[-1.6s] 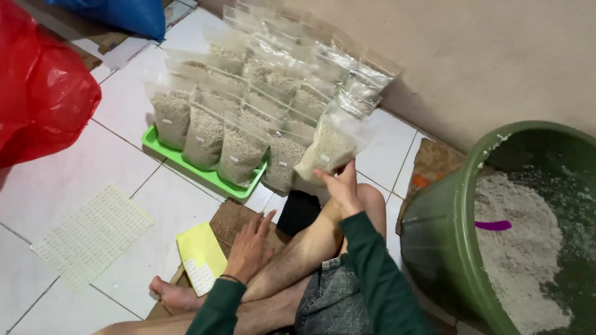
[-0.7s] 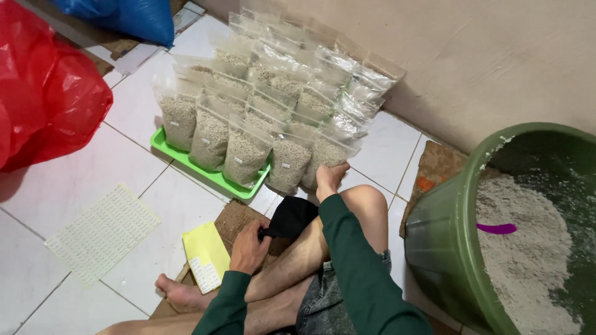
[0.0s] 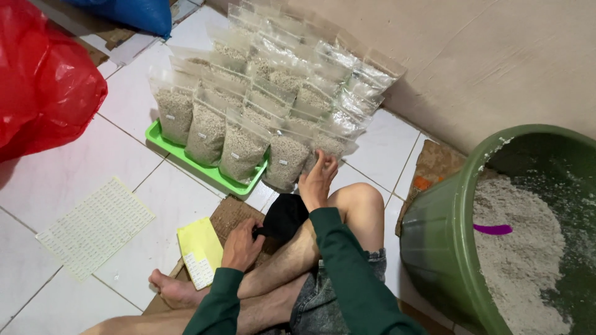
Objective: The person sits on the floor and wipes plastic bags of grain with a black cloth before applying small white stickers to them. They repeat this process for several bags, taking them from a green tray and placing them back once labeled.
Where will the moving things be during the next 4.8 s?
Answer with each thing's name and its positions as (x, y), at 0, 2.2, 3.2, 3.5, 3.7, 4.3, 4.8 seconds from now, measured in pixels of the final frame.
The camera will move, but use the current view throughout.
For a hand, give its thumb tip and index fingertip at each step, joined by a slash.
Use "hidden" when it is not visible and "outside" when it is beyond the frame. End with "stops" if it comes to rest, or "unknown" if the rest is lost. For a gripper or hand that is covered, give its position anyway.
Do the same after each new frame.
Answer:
clear zip bag of grain: (329, 152) hidden (315, 158) stops
clear zip bag of grain: hidden outside (234, 240) (235, 232) (237, 229) (217, 226) (219, 219)
black cloth: (284, 217) (306, 201) stops
left hand: (260, 236)/(258, 227) outside (229, 230)/(222, 232) (228, 235)/(212, 221) (228, 227)/(220, 226) (227, 266)/(207, 195) (232, 232)/(223, 214)
right hand: (308, 177)/(317, 150) (287, 220)/(279, 215) (236, 233)/(234, 230) (249, 215)/(248, 216) (250, 210)/(250, 212) (230, 209)/(230, 210) (261, 200)/(263, 189)

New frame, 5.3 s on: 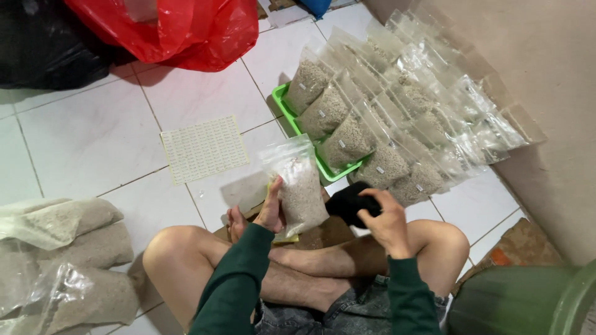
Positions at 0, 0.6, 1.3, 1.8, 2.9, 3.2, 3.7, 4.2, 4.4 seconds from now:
clear zip bag of grain: (297, 188) (303, 220) (308, 198) (278, 179) (294, 189) (300, 196) (287, 183) (278, 167) (293, 158)
black cloth: (351, 203) (300, 170) (346, 174) (294, 207) (320, 220) (305, 226) (311, 219) (316, 194) (313, 185)
left hand: (281, 169)/(307, 174) (291, 182)/(302, 183) (284, 170)/(305, 159) (252, 173)/(278, 161) (259, 171)/(285, 155) (295, 211)/(269, 152) (294, 195)/(284, 170) (272, 180)/(269, 176) (278, 177)/(283, 175)
right hand: (361, 212)/(361, 195) (292, 184)/(289, 163) (350, 182)/(347, 160) (292, 250)/(282, 234) (337, 203)/(323, 193) (333, 204)/(319, 205) (334, 211)/(320, 197) (287, 211)/(290, 187) (282, 212)/(285, 181)

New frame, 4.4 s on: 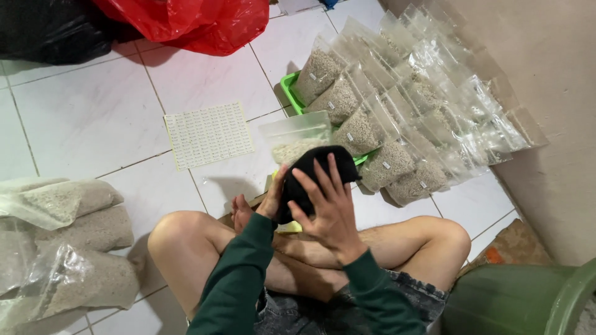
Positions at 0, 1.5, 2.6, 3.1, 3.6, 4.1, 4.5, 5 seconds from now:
clear zip bag of grain: (297, 149) (319, 214) (373, 189) (377, 156) (387, 162) (333, 158) stops
black cloth: (319, 177) (339, 162) (384, 209) stops
yellow sticker sheet: (288, 224) (288, 224) (288, 224) (288, 224) (288, 224) (282, 201) (289, 197) (329, 181)
left hand: (282, 167)/(286, 165) (296, 190)/(315, 178) (308, 177)/(311, 174) (321, 153)/(317, 170) (296, 168)/(299, 161) (269, 185)/(262, 188) (283, 179)/(281, 186) (279, 191)/(282, 188)
right hand: (289, 202)/(294, 171) (336, 154)/(325, 142) (338, 200)/(335, 191) (347, 178)/(352, 175) (349, 176)/(361, 173) (331, 198)/(333, 194) (297, 212)/(303, 203) (329, 199)/(332, 190)

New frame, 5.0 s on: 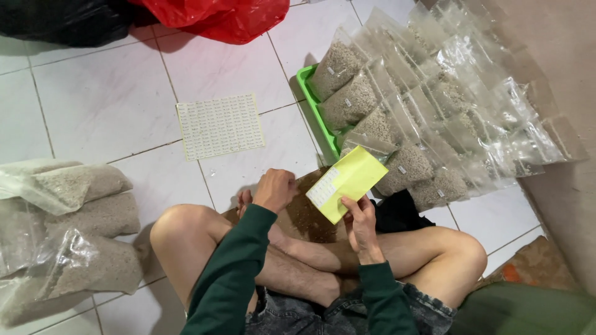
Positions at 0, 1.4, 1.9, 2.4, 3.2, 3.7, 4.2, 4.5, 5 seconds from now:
yellow sticker sheet: (346, 183) (344, 162) (344, 166) (344, 165) (282, 185) stops
left hand: (292, 188)/(295, 185) (322, 177)/(320, 176) (322, 175)/(320, 175) (321, 172)/(320, 173) (309, 168)/(308, 169) (328, 179)/(327, 181) (327, 194)/(344, 187) (324, 186)/(338, 176) (337, 189)/(329, 164)
right hand: (343, 199)/(347, 190) (331, 184)/(339, 172) (329, 183)/(335, 178) (333, 183)/(339, 175) (305, 202)/(317, 188) (337, 190)/(332, 183) (350, 189)/(347, 185) (356, 189)/(356, 189) (364, 186)/(364, 186)

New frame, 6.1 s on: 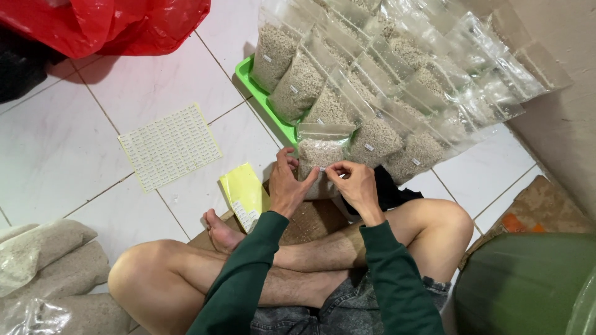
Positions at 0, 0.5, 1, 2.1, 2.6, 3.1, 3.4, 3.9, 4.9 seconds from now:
clear zip bag of grain: (42, 249) (42, 249) (42, 249) (42, 249) (42, 249) (42, 249) (42, 249) (20, 235) (232, 192)
left hand: (317, 169)/(291, 151) (318, 167)/(291, 151) (317, 166)/(292, 153) (303, 175)/(295, 158) (301, 203)/(299, 177) (256, 218)/(259, 204) (44, 246)/(52, 221) (9, 236)/(13, 240) (214, 186)/(212, 189)
right hand: (327, 171)/(330, 171) (325, 167)/(351, 156) (322, 165)/(349, 152) (308, 191)/(311, 177) (342, 191)/(323, 179) (303, 193)/(302, 182) (300, 190)/(298, 184) (298, 198)/(294, 193) (286, 220)/(282, 203)

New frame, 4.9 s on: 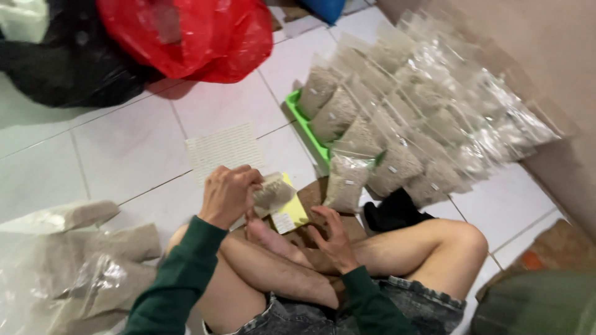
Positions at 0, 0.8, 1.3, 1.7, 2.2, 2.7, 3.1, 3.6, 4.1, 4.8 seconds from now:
clear zip bag of grain: (347, 179) (340, 180) (343, 176) (344, 173) (346, 182) (352, 191) (331, 187) (310, 152) (304, 139) (280, 89)
clear zip bag of grain: (269, 195) (329, 225) (327, 223) (326, 217) (324, 223) stops
left hand: (258, 185)/(256, 187) (328, 225)/(329, 214) (323, 228)/(324, 214) (307, 206)/(314, 190) (341, 172)/(331, 152) (347, 177)/(348, 178) (327, 178)/(325, 167) (324, 189)/(297, 152) (303, 166)/(284, 143) (281, 115)/(269, 91)
right hand: (312, 225)/(311, 210) (347, 156)/(346, 134) (351, 157)/(351, 138) (363, 214)/(351, 191) (362, 216)/(350, 202) (378, 199)/(381, 193) (344, 184)/(347, 182) (311, 154)/(316, 160) (300, 147)/(300, 148) (354, 233)/(356, 227)

